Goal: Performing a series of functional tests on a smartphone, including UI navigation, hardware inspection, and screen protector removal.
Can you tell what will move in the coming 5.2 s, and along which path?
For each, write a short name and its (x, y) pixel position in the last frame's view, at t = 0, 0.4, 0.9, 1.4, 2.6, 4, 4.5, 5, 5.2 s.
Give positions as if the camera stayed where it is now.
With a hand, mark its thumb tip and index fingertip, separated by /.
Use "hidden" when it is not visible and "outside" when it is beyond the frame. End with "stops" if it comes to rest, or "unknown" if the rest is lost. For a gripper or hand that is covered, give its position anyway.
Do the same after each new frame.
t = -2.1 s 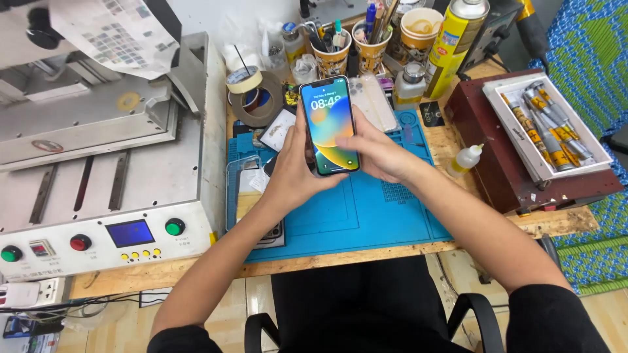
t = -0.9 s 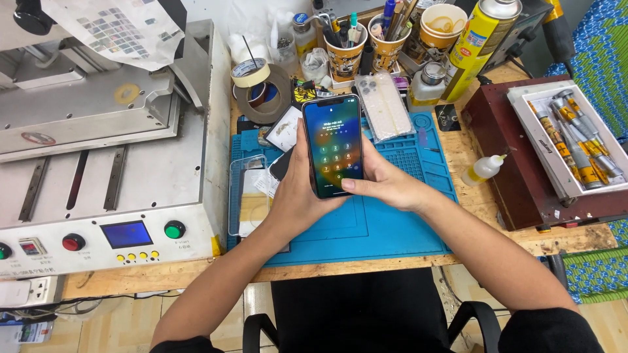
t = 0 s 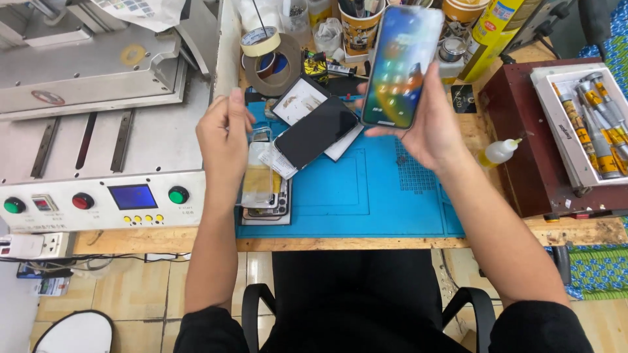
smartphone with lit screen: (401, 67) (467, 53) (403, 76) (395, 80) (391, 84) (370, 97) stops
white paper receipt: (278, 162) (278, 162) (278, 162) (278, 162) (289, 155) (306, 103) (292, 89) (307, 99) (306, 101)
left hand: (236, 92)/(248, 130) (317, 156)/(299, 116) (297, 181)/(282, 121) (281, 184)/(278, 150) (283, 165)/(285, 163) (317, 130)/(287, 59) (307, 125)/(288, 66) (317, 140)/(303, 76) (315, 140)/(300, 74)
right hand: (429, 67)/(379, 61) (515, 50)/(438, 37) (450, 73)/(391, 61) (452, 73)/(400, 54) (441, 79)/(389, 64) (407, 89)/(364, 76) (402, 94)/(365, 73) (398, 94)/(367, 72) (390, 99)/(367, 74)

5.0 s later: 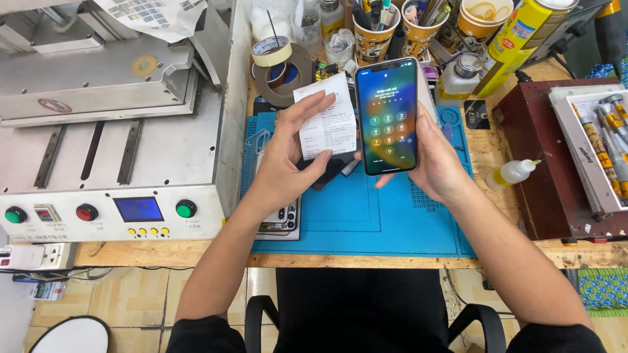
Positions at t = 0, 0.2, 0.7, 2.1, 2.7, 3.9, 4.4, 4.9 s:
white paper receipt: (325, 118) (324, 121) (320, 110) (314, 108) (313, 111) (315, 112) (310, 110) (309, 110)
left hand: (331, 158)/(321, 94) (330, 158)/(318, 93) (328, 153)/(315, 90) (326, 150)/(307, 87) (324, 150)/(305, 87) (327, 150)/(306, 85) (323, 147)/(300, 83) (321, 144)/(298, 81)
right hand: (420, 115)/(385, 89) (411, 120)/(384, 92) (406, 130)/(381, 95) (402, 131)/(382, 97) (401, 135)/(380, 104) (401, 117)/(384, 115) (414, 114)/(388, 94) (389, 155)/(376, 106)

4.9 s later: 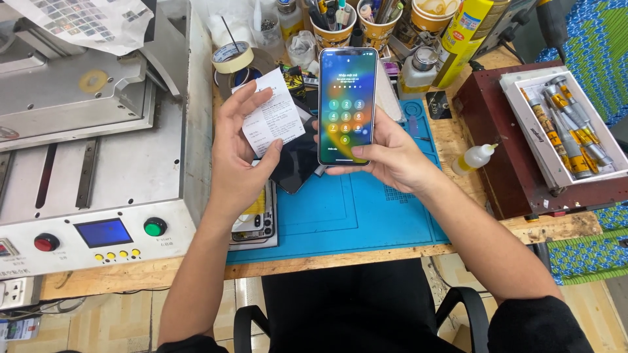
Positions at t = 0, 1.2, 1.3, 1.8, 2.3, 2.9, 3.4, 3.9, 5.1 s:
smartphone with lit screen: (346, 106) (352, 121) (353, 118) (339, 123) (335, 122) (339, 128) (340, 128) (335, 124) (332, 121)
white paper receipt: (270, 113) (260, 130) stops
left hand: (287, 147)/(255, 85) (264, 147)/(254, 121) (265, 143)/(249, 121) (328, 189)/(301, 108) (330, 189)/(300, 111) (334, 193)/(308, 114) (336, 194)/(308, 114) (332, 192)/(302, 109) (328, 188)/(297, 106)
right hand: (355, 151)/(338, 104) (375, 115)/(347, 100) (363, 129)/(347, 98) (340, 177)/(340, 106) (343, 146)/(334, 104) (341, 148)/(339, 117) (340, 160)/(340, 114) (337, 162)/(334, 101) (353, 151)/(341, 97)

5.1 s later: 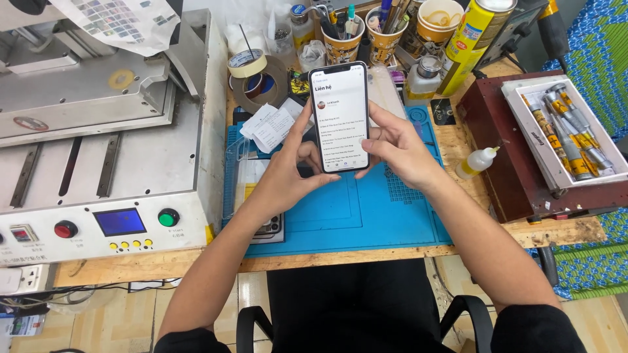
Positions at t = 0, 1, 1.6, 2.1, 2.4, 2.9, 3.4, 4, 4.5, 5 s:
smartphone with lit screen: (341, 117) (340, 117) (345, 122) (345, 122) (343, 120) (344, 121) (346, 119) (374, 104) (380, 113) (360, 119)
left hand: (336, 181)/(309, 102) (337, 182)/(310, 103) (339, 183)/(315, 106) (339, 185)/(315, 107) (337, 184)/(313, 105) (337, 184)/(314, 106) (340, 187)/(316, 106) (314, 171)/(328, 156) outside/(459, 349) (462, 347)/(504, 329)
right hand: (360, 144)/(350, 95) (359, 140)/(353, 95) (355, 136)/(349, 107) (348, 147)/(349, 110) (345, 156)/(346, 105) (354, 140)/(348, 104) (386, 113)/(348, 102) (405, 97)/(356, 115) (406, 109)/(349, 114) (394, 111)/(339, 121)

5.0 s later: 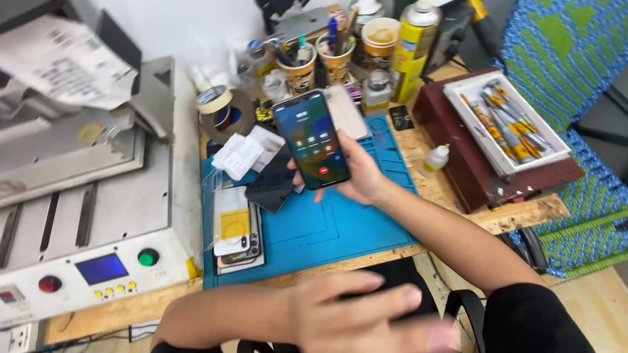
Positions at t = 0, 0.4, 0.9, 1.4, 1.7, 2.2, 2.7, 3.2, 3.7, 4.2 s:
left hand: (404, 343)/(440, 321) (374, 305)/(379, 307) (359, 295)/(370, 301) stops

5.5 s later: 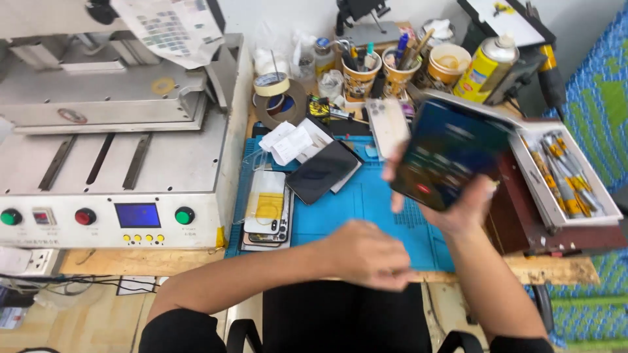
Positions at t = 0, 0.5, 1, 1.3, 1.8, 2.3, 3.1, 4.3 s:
smartphone with lit screen: (451, 154) hidden hidden hidden (378, 116) (356, 139) (419, 109) (361, 153)
left hand: (418, 272)/(392, 267) (389, 332)/(383, 323) (387, 334)/(383, 325) (387, 335)/(382, 326) (388, 315)/(383, 318) (385, 308)/(382, 315) (432, 323)/(420, 315) (348, 151)/(353, 146)

